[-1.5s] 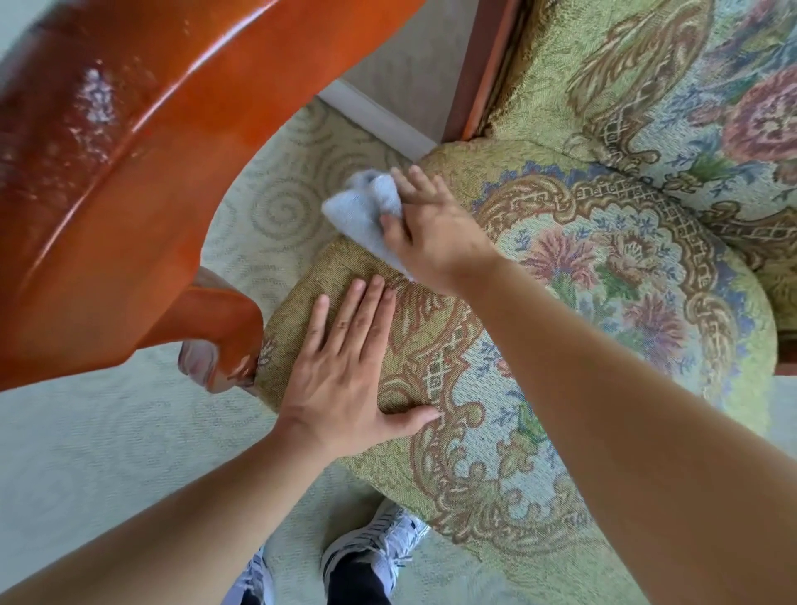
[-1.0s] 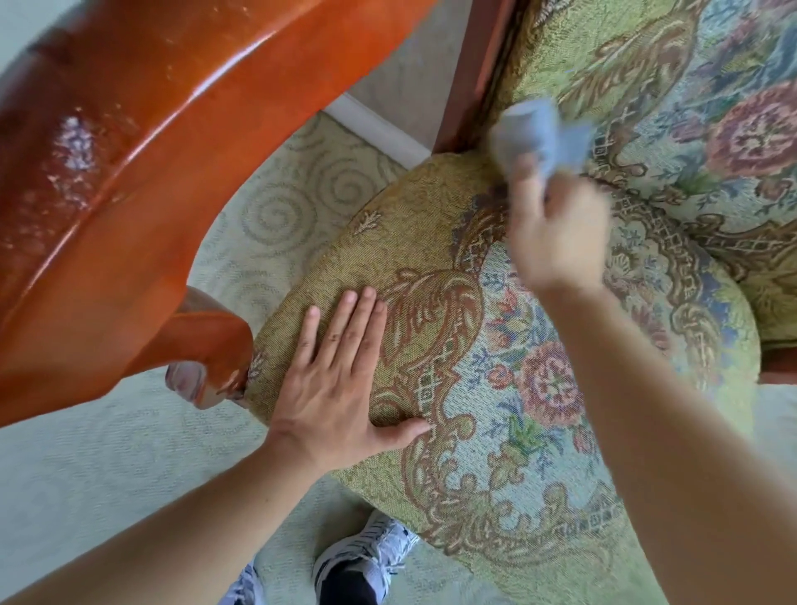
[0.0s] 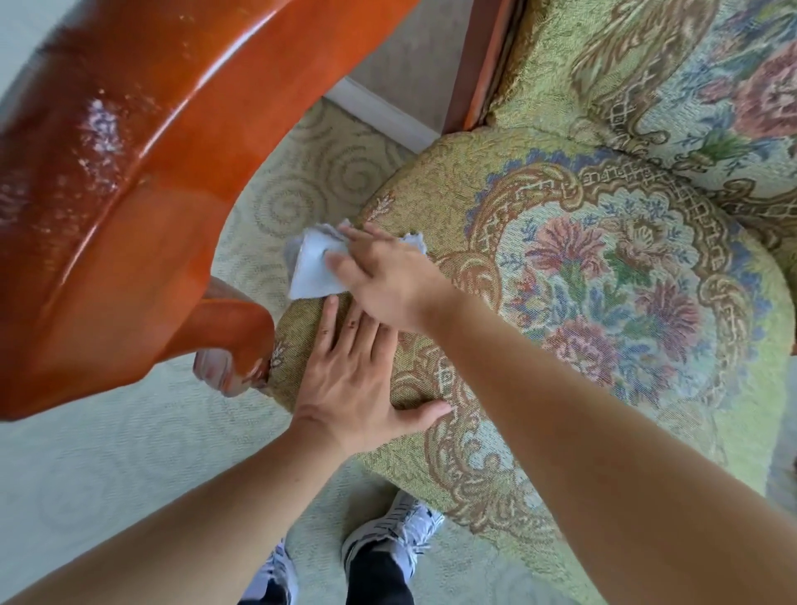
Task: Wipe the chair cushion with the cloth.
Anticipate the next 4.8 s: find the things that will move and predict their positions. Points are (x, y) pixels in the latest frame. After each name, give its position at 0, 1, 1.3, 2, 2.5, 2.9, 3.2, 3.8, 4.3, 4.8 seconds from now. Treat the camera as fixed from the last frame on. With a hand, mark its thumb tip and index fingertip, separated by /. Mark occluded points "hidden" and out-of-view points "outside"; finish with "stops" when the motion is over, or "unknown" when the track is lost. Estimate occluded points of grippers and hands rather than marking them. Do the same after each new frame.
light grey cleaning cloth: (336, 259) (567, 317) (726, 407) (785, 468) (783, 400) (718, 518) (726, 447) outside hidden hidden
left hand: (447, 395)/(381, 303) (505, 363)/(469, 263) (620, 407)/(612, 301) (672, 426)/(671, 315) (674, 420)/(675, 315) (660, 428)/(664, 327) (637, 432)/(652, 335) (685, 339)/(674, 233) outside outside
right hand: (329, 251)/(332, 256) (548, 373)/(544, 325) (698, 448)/(698, 406) (763, 497)/(776, 464) (762, 397)/(733, 376) (674, 538)/(685, 489) (680, 456)/(694, 414) outside/(735, 388) unknown

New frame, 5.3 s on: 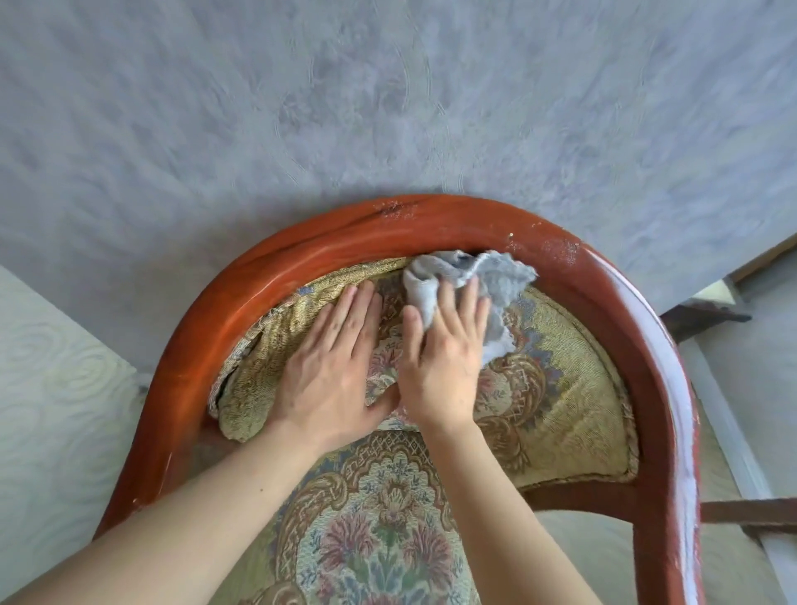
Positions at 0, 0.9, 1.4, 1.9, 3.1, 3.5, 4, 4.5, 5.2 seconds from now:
light grey cleaning cloth: (468, 292) (568, 329) (435, 293) (604, 355) (526, 311) (525, 339) (531, 311) (594, 336) (489, 395)
left hand: (400, 379)/(369, 295) (411, 379)/(371, 297) (403, 381)/(371, 299) (409, 380)/(370, 298) (420, 392)/(371, 298) (415, 393)/(371, 301) (415, 394)/(371, 300) (418, 395)/(372, 300) (395, 438)/(350, 339)
right hand: (415, 304)/(431, 275) (555, 346)/(534, 356) (397, 332)/(398, 291) (664, 362)/(597, 373) (500, 314)/(514, 299) (578, 338)/(525, 347) (481, 303)/(509, 278) (596, 342)/(546, 359) (534, 373)/(500, 366)

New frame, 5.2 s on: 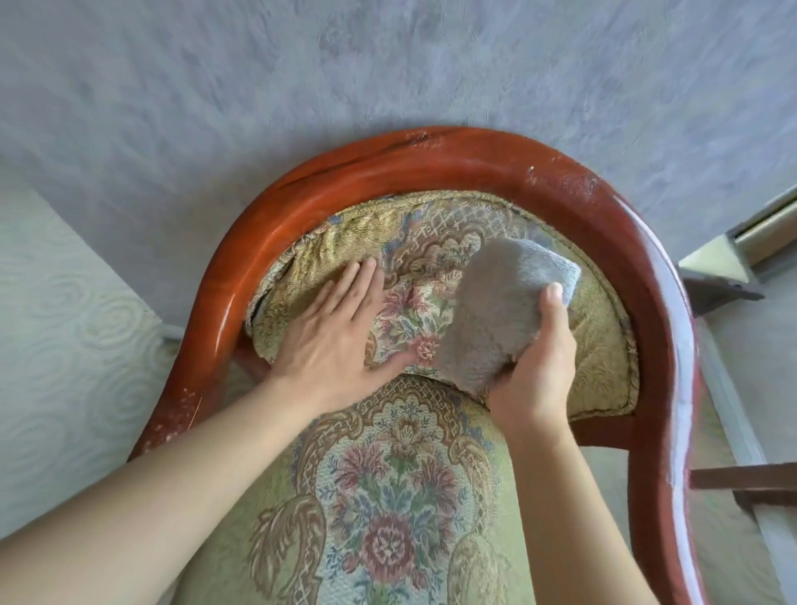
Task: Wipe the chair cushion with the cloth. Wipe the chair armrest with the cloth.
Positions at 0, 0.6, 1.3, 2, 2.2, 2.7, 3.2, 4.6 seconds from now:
light grey cleaning cloth: (504, 306) (317, 597) outside outside outside outside outside (300, 165)
left hand: (416, 348)/(376, 264) outside outside outside outside outside outside/(92, 532) (210, 430)/(159, 463)
right hand: (547, 285)/(516, 278) (378, 539)/(332, 529) outside outside outside outside outside (279, 171)/(312, 180)

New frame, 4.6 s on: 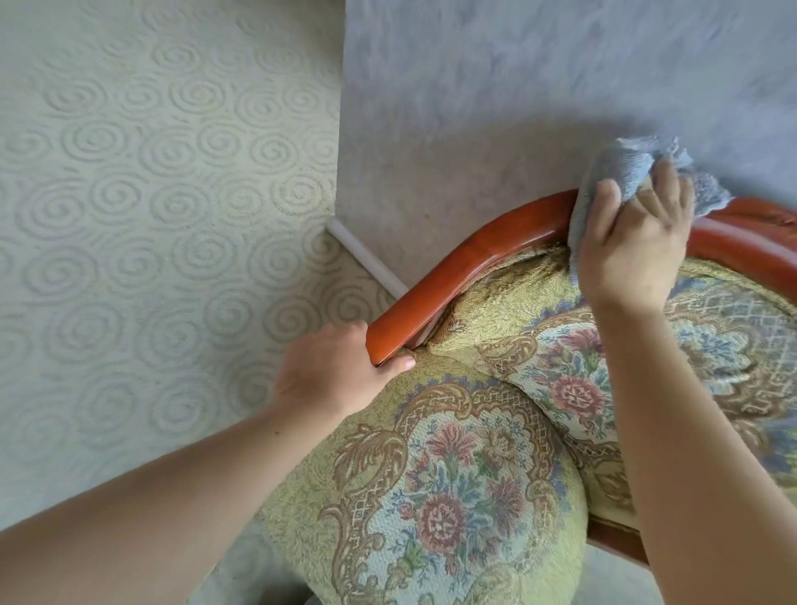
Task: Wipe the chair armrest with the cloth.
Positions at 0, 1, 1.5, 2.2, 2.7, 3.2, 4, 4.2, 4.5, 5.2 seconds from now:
light grey cleaning cloth: (638, 185) (519, 228) (689, 190) (615, 192) (545, 207) (462, 247) (521, 210) (613, 193) (659, 197) outside
left hand: (415, 357)/(361, 353) (418, 352)/(363, 356) (420, 350)/(366, 361) (420, 348)/(369, 359) (421, 347)/(369, 357) (417, 349)/(365, 358) (418, 346)/(364, 360) (412, 337)/(370, 357) (520, 284)/(480, 241) (734, 258)/(700, 208)
right hand: (627, 185)/(624, 199) (482, 247)/(494, 221) (658, 177)/(681, 165) (581, 192)/(601, 177) (507, 221)/(534, 203) (431, 278)/(450, 247) (489, 236)/(503, 208) (576, 209)/(599, 183) (702, 182)/(643, 245) outside

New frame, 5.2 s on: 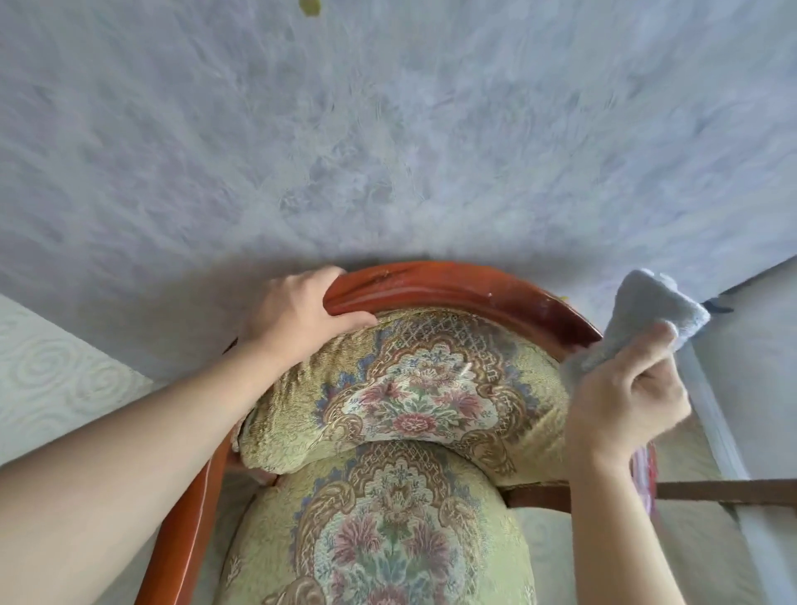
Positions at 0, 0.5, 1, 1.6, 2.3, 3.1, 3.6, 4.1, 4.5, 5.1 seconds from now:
light grey cleaning cloth: (641, 322) (402, 267) (519, 289) (377, 275) (420, 266) (481, 277) (607, 344) (587, 336) (484, 271) (616, 370)
left hand: (377, 317)/(347, 278) (368, 301)/(336, 295) (379, 314)/(347, 283) (356, 303)/(332, 297) (376, 312)/(332, 295) (387, 316)/(347, 281) stops
right hand: (688, 333)/(592, 349) (372, 292)/(380, 264) (497, 308)/(505, 294) (352, 317)/(366, 286) (379, 292)/(402, 260) (438, 294)/(455, 265) (577, 340)/(583, 339) (565, 340)/(580, 328) (437, 288)/(449, 271) (596, 375)/(588, 362)

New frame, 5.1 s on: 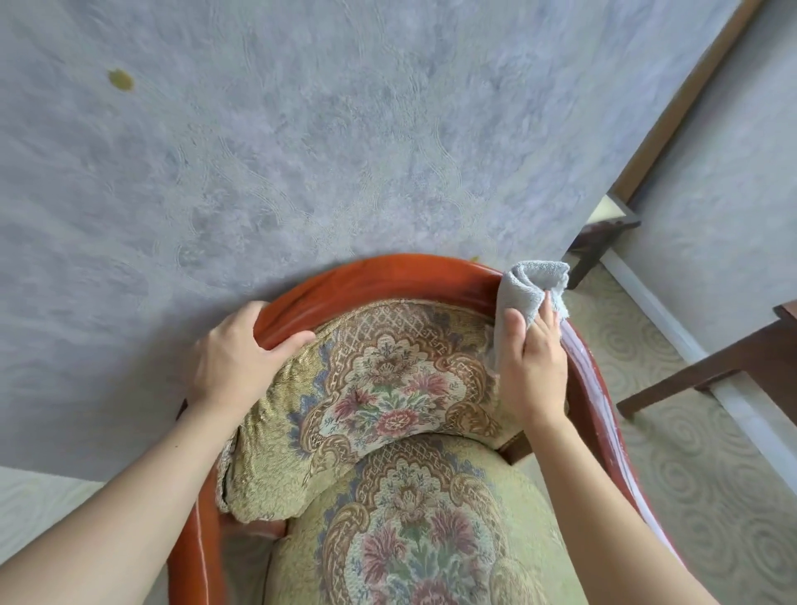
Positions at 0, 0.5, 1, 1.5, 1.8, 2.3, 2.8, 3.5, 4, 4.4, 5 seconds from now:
light grey cleaning cloth: (530, 302) (693, 402) (644, 436) (598, 344) (634, 445) (605, 359) (621, 419) (626, 428) (663, 513) (594, 340) (618, 413)
left hand: (313, 329)/(273, 313) (487, 369)/(477, 291) (558, 359)/(553, 306) (570, 351)/(538, 314) (568, 362)/(534, 313) (571, 358)/(535, 315) (557, 364)/(530, 315) (557, 363)/(529, 315) (558, 363)/(528, 316) (569, 351)/(535, 316) (562, 363)/(540, 317)
right hand: (513, 312)/(510, 305) (773, 385)/(697, 415) (664, 435)/(623, 434) (579, 355)/(583, 338) (621, 442)/(626, 440) (590, 368)/(592, 360) (594, 404)/(607, 408) (595, 410)/(590, 407) (634, 511)/(641, 497) (571, 349)/(581, 331) (586, 405)/(608, 400)

